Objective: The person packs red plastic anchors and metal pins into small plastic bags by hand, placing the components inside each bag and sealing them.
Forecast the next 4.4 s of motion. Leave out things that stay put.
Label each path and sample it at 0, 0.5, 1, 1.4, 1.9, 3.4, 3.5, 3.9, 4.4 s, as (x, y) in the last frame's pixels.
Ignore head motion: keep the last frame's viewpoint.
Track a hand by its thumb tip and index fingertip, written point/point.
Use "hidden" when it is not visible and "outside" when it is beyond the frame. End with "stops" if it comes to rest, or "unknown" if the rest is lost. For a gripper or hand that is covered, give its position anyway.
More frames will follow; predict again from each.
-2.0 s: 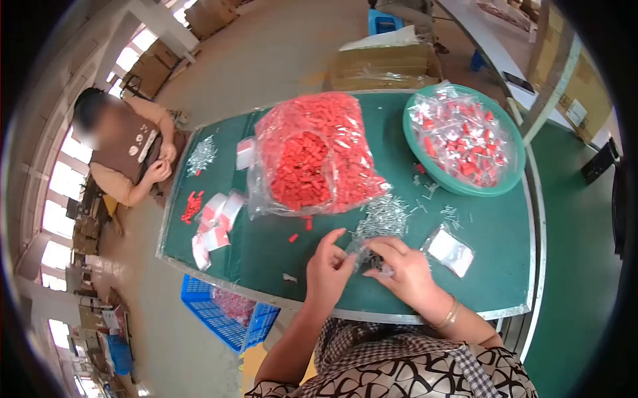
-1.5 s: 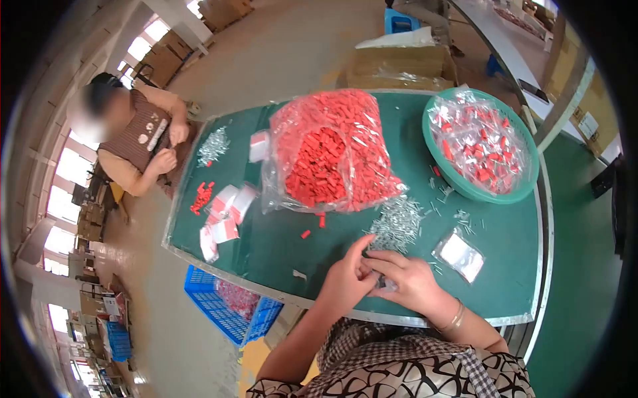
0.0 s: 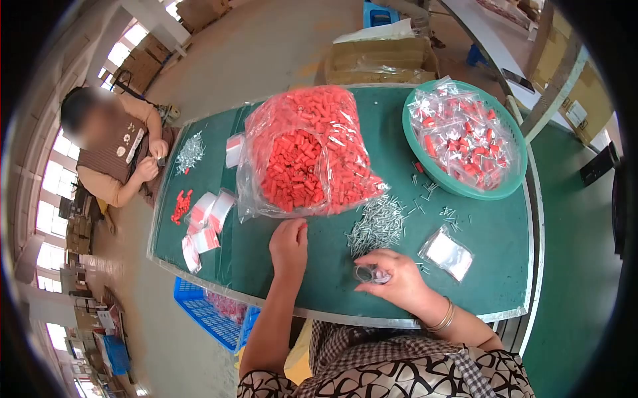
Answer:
small clear zip bag: (368, 274) (367, 271) (370, 267) (371, 268) (384, 272) (387, 267) stops
folded bunch of clear bags: (382, 278) (382, 273) (385, 271) (386, 271) (399, 276) (402, 271) stops
few metal pins: hidden hidden hidden hidden hidden hidden hidden (356, 237) (365, 248)
left hand: (302, 228)/(302, 221) (329, 260)/(328, 248) (338, 242)/(337, 234) (345, 256)/(344, 250) (364, 233)/(362, 224) (360, 245)/(362, 245) (359, 244)/(361, 242) (355, 241)/(355, 236) (362, 254)/(362, 247)
right hand: (360, 290)/(361, 263) (359, 287)/(361, 263) (362, 284)/(365, 258) (363, 286)/(366, 259) (374, 289)/(376, 264) (377, 283)/(380, 259) stops

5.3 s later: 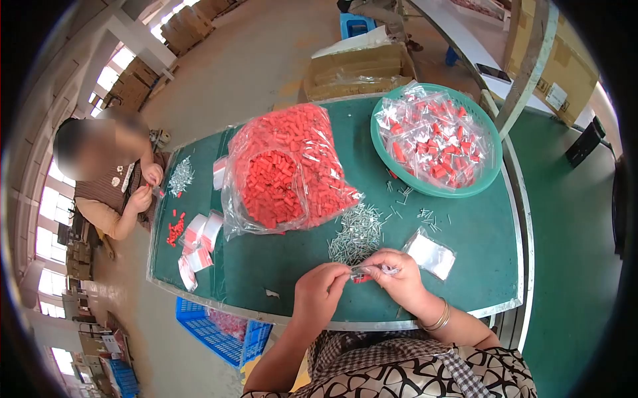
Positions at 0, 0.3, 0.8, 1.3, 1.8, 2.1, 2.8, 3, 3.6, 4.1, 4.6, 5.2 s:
small clear zip bag: (361, 274) (361, 274) (358, 275) (355, 275) (355, 273) (357, 272) (358, 276) (359, 272) (358, 272) (362, 274) (358, 261) (361, 243)
folded bunch of clear bags: (390, 270) (389, 271) (387, 271) (386, 272) (386, 270) (387, 271) (387, 269) (390, 267) (389, 267) (393, 268) (392, 260) (395, 255)
left hand: (345, 276)/(346, 270) (349, 273)/(347, 268) (350, 275)/(349, 272) (345, 274)/(343, 272) (349, 274)/(346, 271) (351, 274)/(349, 272) (353, 273)/(349, 271) (350, 272)/(347, 270) (350, 272)/(347, 271) (352, 271)/(350, 269) (344, 254)/(345, 255) (342, 238)/(344, 237)
right hand: (366, 272)/(365, 266) (365, 272)/(364, 267) (363, 273)/(364, 271) (362, 275)/(364, 272) (362, 273)/(364, 271) (361, 274)/(364, 272) (361, 273)/(364, 272) (364, 270)/(365, 270) (363, 270)/(366, 271) (367, 271)/(372, 271) (369, 266)/(370, 248) (372, 259)/(367, 252)

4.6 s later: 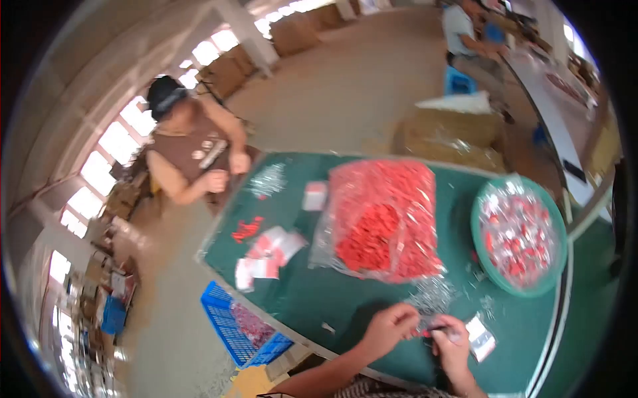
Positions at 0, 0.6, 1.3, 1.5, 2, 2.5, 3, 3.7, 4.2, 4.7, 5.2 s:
small clear zip bag: (425, 326) (434, 313) (493, 292) (496, 288) hidden hidden hidden hidden hidden hidden hidden
small clear zip bag: hidden hidden hidden hidden (461, 339) (447, 336) (429, 327) (419, 339) (420, 335) stops
folded bunch of clear bags: (452, 334) (456, 330) (470, 329) (464, 331) (476, 329) (466, 328) (461, 331) (443, 339) stops
left hand: (417, 318)/(416, 318) (422, 304)/(423, 303) (483, 281)/(484, 279) (487, 274)/(488, 272) (460, 334)/(460, 324) (439, 326)/(440, 328) (420, 318)/(419, 315) (417, 330)/(418, 328) stops
right hand: (431, 334)/(438, 318) (437, 329)/(435, 322) (462, 321)/(453, 313) (453, 323)/(444, 316) (472, 318)/(464, 303) (462, 322)/(453, 303) (450, 323)/(444, 316) (426, 336)/(427, 332) (426, 329)/(425, 335) (429, 333)/(426, 332) (428, 334)/(427, 336)

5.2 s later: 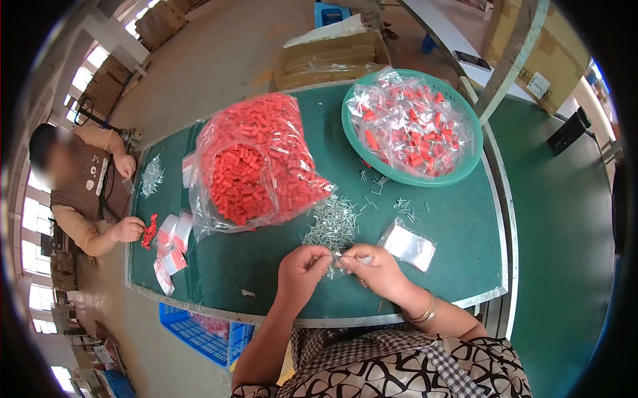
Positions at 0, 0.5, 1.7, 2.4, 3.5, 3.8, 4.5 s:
small clear zip bag: (335, 265) (334, 251) (343, 244) (348, 249) (345, 266) stops
folded bunch of clear bags: (364, 260) (368, 261) (359, 265) (360, 267) (359, 271) stops
left hand: (327, 259)/(327, 257) (328, 262)/(321, 256) (337, 257)/(338, 257) (340, 250)/(338, 242) (302, 254)/(294, 240) (307, 243)/(302, 234) (300, 240)/(299, 236)
right hand: (340, 264)/(342, 266) (344, 263)/(347, 263) (347, 264)/(351, 261) (346, 264)/(355, 263) (336, 284)/(336, 254) stops

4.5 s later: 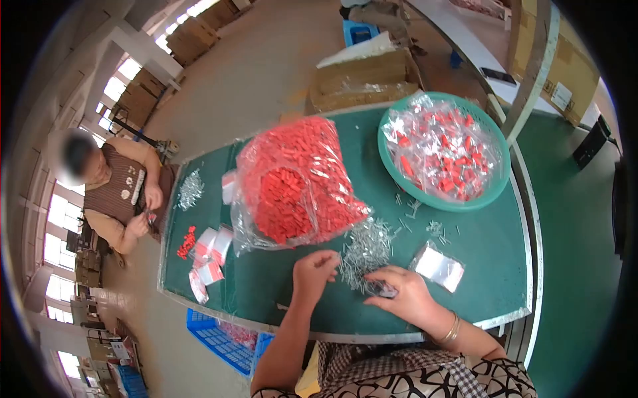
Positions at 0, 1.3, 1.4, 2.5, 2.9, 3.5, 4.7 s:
folded bunch of clear bags: (388, 292) (390, 291) (389, 292) (389, 291) (390, 291) (398, 285) (418, 272)
pair of red plastic anchors: hidden hidden hidden (370, 286) (370, 288) (370, 290) (382, 281)
left hand: (336, 259)/(336, 256) (290, 217)/(290, 207) (287, 219)/(288, 211) (367, 292)/(372, 281) (373, 292)/(370, 285) (363, 288)/(362, 284) (353, 282)/(352, 279)
right hand: (369, 303)/(370, 278) (369, 303)/(371, 279) (368, 305)/(369, 280) (369, 301)/(370, 276) (373, 295)/(375, 270) (378, 285)/(376, 281) (394, 272)/(395, 271)

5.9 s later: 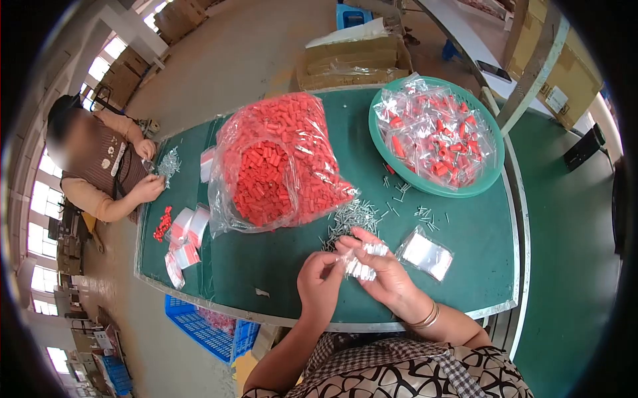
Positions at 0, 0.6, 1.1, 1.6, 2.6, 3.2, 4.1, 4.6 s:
small clear zip bag: (356, 266) (353, 267) (327, 255) (324, 260) (341, 269) (335, 274) (342, 255) (342, 255)
folded bunch of clear bags: (374, 251) (373, 253) (382, 251) (376, 259) (367, 271) stops
left hand: (340, 264)/(337, 262) (338, 262)/(341, 262) (306, 256)/(311, 257) (302, 263)/(309, 263) (334, 270)/(335, 266) (325, 268)/(326, 266) (335, 270)/(335, 267) (338, 272)/(336, 267)
right hand: (361, 248)/(353, 229) (358, 249)/(351, 238) (369, 243)/(368, 227) (360, 252)/(365, 269) (343, 272)/(353, 276) (342, 268)/(343, 272) (346, 272)/(349, 269) (347, 271)/(349, 269)

